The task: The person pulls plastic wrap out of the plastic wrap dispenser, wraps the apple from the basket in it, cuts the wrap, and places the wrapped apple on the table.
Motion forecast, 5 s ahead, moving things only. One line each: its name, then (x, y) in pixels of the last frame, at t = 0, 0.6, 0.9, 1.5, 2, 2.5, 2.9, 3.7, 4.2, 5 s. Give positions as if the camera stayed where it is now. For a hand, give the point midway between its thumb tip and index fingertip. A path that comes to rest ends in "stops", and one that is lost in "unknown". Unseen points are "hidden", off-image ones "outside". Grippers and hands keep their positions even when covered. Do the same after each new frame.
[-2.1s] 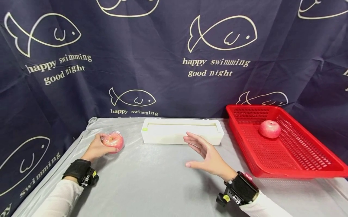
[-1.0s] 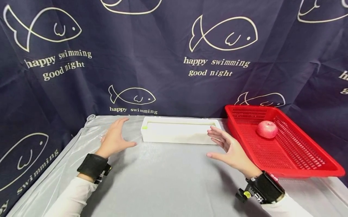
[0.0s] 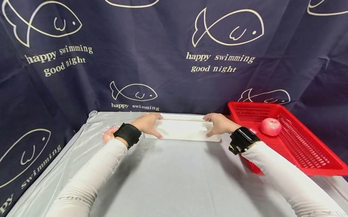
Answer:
left hand: (165, 128) (168, 125) (168, 125) (168, 124) (167, 123) (163, 122) (162, 121) (162, 120) (160, 119) (157, 116)
right hand: (208, 128) (209, 130) (209, 130) (208, 131) (206, 131) (210, 124) (212, 123) (216, 121) (217, 120) (218, 118)

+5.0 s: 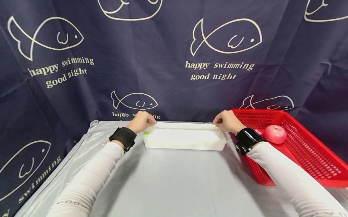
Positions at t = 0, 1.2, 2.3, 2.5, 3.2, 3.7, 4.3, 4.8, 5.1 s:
clear plastic wrap sheet: (185, 126) (185, 123) (185, 119) (185, 118) (185, 117) (185, 116) (186, 116) stops
left hand: (157, 124) (155, 119) (154, 111) (154, 110) (154, 107) (153, 105) (153, 103) (153, 100) (152, 99)
right hand: (219, 125) (222, 119) (224, 111) (224, 111) (225, 108) (226, 107) (227, 105) (228, 103) (228, 102)

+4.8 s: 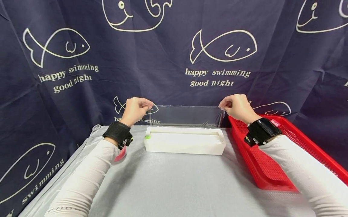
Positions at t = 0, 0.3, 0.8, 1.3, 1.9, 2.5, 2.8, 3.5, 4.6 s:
clear plastic wrap sheet: (185, 118) (185, 117) (184, 115) (185, 115) (186, 114) (186, 112) (186, 111) (187, 109) (187, 106)
left hand: (154, 105) (153, 104) (152, 100) (152, 98) (151, 95) (151, 92) (150, 90) (150, 86) (148, 79)
right hand: (226, 108) (226, 106) (226, 103) (229, 100) (231, 97) (232, 94) (232, 92) (235, 87) (239, 80)

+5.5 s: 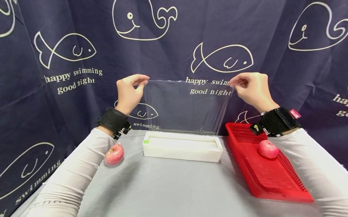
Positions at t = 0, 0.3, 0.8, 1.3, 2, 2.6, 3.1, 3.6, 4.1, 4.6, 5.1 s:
clear plastic wrap sheet: (186, 108) (187, 107) (187, 106) (188, 107) (188, 109) (187, 116) (186, 136) (185, 156) (183, 182) (181, 188) (181, 189)
left hand: (150, 78) (150, 75) (148, 73) (148, 75) (144, 80) (141, 97) (135, 128) (134, 168) (140, 212) outside outside
right hand: (238, 83) (240, 80) (239, 76) (244, 78) (247, 84) (248, 100) (251, 136) (251, 170) (239, 211) outside outside

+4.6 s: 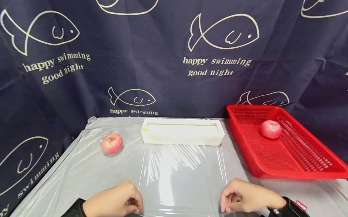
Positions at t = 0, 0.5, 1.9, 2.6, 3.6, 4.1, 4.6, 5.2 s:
clear plastic wrap sheet: (183, 175) (186, 171) (186, 172) (179, 167) stops
left hand: (141, 214) (141, 216) outside (148, 125) stops
right hand: (230, 213) (228, 215) outside (228, 194) (272, 123) (274, 122) unknown

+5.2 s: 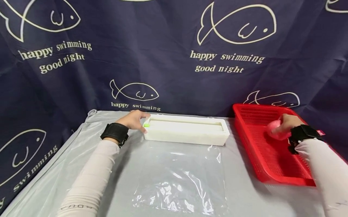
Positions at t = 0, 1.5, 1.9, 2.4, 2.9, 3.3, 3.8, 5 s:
red apple: (278, 130) (195, 163) (181, 184) (182, 188) (185, 189) (186, 189) (187, 187) (181, 173)
clear plastic wrap sheet: (182, 177) (182, 177) (182, 177) (182, 177) (182, 177) (182, 177) (191, 169) (187, 172)
right hand: (282, 130) (195, 162) (181, 185) (183, 189) (186, 190) (186, 189) (186, 188) (187, 184)

